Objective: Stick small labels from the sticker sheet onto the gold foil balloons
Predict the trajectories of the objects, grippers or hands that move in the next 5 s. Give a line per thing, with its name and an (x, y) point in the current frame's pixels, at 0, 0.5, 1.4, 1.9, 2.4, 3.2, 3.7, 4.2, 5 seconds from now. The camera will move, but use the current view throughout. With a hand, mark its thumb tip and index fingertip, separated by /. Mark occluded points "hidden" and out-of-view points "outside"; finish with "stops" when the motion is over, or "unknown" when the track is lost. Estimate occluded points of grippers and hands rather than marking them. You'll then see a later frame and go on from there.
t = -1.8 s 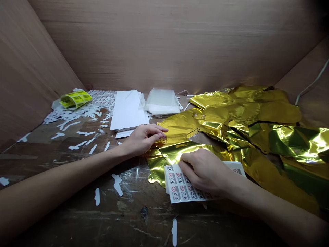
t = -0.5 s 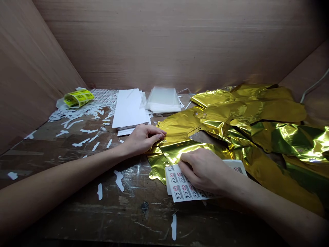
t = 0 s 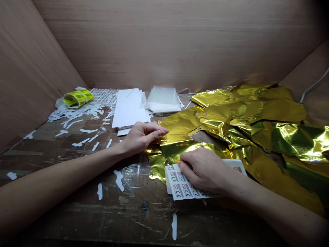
white CE sticker sheet: (198, 185) (199, 184) (199, 185) (199, 186) (201, 188) (183, 154) (169, 107) (168, 193) (121, 220)
gold foil balloon: (193, 146) (193, 146) (193, 146) (193, 146) (193, 146) (193, 146) (193, 146) (206, 153) (201, 158)
left hand: (165, 134)/(168, 135) (165, 136)/(167, 138) (164, 137)/(166, 138) (165, 139)/(167, 141) (170, 143)/(164, 139) (172, 139)/(170, 133) (152, 107)/(148, 103) (150, 139)/(154, 137) (138, 177)/(172, 165)
right hand: (180, 162)/(190, 171) (180, 162)/(191, 170) (180, 162)/(191, 171) (181, 163)/(192, 171) (180, 166)/(189, 173) (181, 136)/(181, 137) (185, 172)/(178, 163) (190, 166)/(186, 168) (198, 147)/(191, 143)

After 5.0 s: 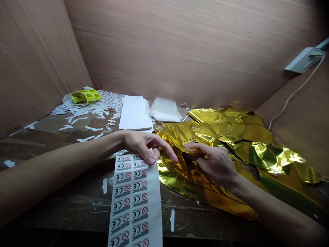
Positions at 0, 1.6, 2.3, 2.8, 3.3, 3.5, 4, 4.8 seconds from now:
white CE sticker sheet: (137, 202) (157, 205) (188, 160) (189, 157) (187, 159) (189, 161) (192, 164) (194, 171)
gold foil balloon: (198, 161) (240, 117) (236, 135) (237, 132) stops
left hand: (155, 168)/(176, 163) (158, 181)/(171, 149) (176, 150)/(175, 139) (177, 149)/(173, 141) (178, 148)/(173, 144) (179, 148)/(176, 148) (179, 151)/(178, 151) (180, 155)/(177, 153)
right hand: (195, 153)/(189, 149) (236, 114)/(234, 117) (237, 164)/(233, 152) (240, 146)/(234, 139) (177, 151)/(172, 143) (184, 147)/(181, 147) (183, 149)/(182, 151) (182, 152)/(185, 161)

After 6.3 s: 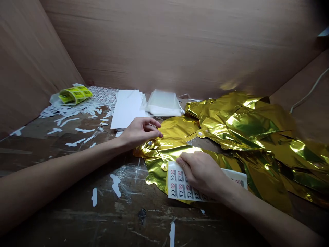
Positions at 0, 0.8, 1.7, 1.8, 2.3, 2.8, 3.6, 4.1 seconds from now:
white CE sticker sheet: (199, 188) (200, 187) (200, 188) (200, 188) (200, 188) (200, 189) (197, 186) (171, 117)
gold foil balloon: (193, 151) (193, 151) (193, 151) (193, 151) (193, 151) (193, 151) (193, 151) (200, 160)
left hand: (163, 135)/(161, 129) (163, 142)/(161, 137) (164, 143)/(162, 137) (164, 143)/(162, 137) (163, 142)/(162, 138) (163, 144)/(161, 139) (178, 168)/(179, 151) (152, 115)/(148, 110)
right hand: (179, 159)/(187, 169) (179, 160)/(187, 170) (178, 159)/(188, 170) (178, 159)/(188, 170) (178, 160)/(188, 170) (178, 160)/(188, 170) (178, 155)/(181, 164) (177, 176)/(176, 168)

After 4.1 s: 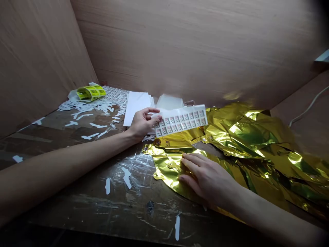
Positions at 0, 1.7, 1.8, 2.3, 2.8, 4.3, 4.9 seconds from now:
white CE sticker sheet: (181, 120) (191, 177) (192, 177) (194, 151) (192, 155) (189, 141) (193, 146)
gold foil balloon: (206, 161) (254, 122) (256, 123) (261, 133) stops
left hand: (164, 117)/(160, 112) (174, 154)/(182, 147) (174, 154)/(182, 146) (181, 142)/(180, 136) (183, 152)/(182, 137) (177, 129)/(175, 127) (177, 135)/(175, 132)
right hand: (184, 174)/(183, 167) (254, 114)/(258, 119) (247, 124)/(252, 126) (227, 139)/(227, 124) (196, 146)/(191, 145) (206, 140)/(201, 140) (210, 136)/(209, 141)

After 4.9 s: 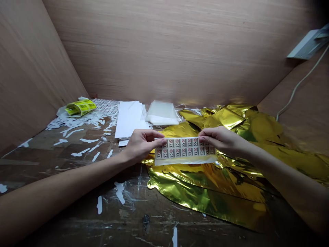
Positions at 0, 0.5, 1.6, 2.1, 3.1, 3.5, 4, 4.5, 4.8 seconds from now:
white CE sticker sheet: (185, 151) (181, 155) (186, 168) (185, 167) (189, 175) stops
left hand: (167, 142)/(166, 139) (169, 144)/(169, 140) (173, 153)/(169, 158) (172, 154)/(171, 155) (158, 145)/(167, 144) (149, 145)/(165, 147) (151, 146)/(165, 148) (148, 148)/(165, 148) (160, 150)/(166, 148)
right hand: (200, 139)/(201, 144) (173, 145)/(171, 140) (175, 149)/(175, 154) (174, 151)/(173, 152) (175, 156)/(181, 164) (174, 158)/(179, 164) stops

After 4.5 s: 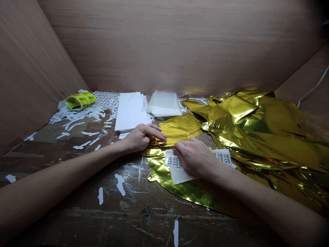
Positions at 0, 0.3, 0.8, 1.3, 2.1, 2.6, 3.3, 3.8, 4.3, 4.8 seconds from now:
left hand: (148, 140)/(166, 140) (160, 142)/(166, 140) (166, 141)/(167, 141) (164, 142)/(166, 141) (163, 141)/(166, 141) (164, 140)/(166, 140) (164, 142)/(166, 141) (164, 140)/(166, 139) (163, 138)/(166, 138) (164, 137)/(165, 135)
right hand: (175, 150)/(180, 155) (175, 150)/(179, 155) (175, 150)/(179, 155) (175, 149)/(180, 155) (171, 153)/(166, 146) (171, 153)/(167, 146) (170, 153)/(166, 148) stops

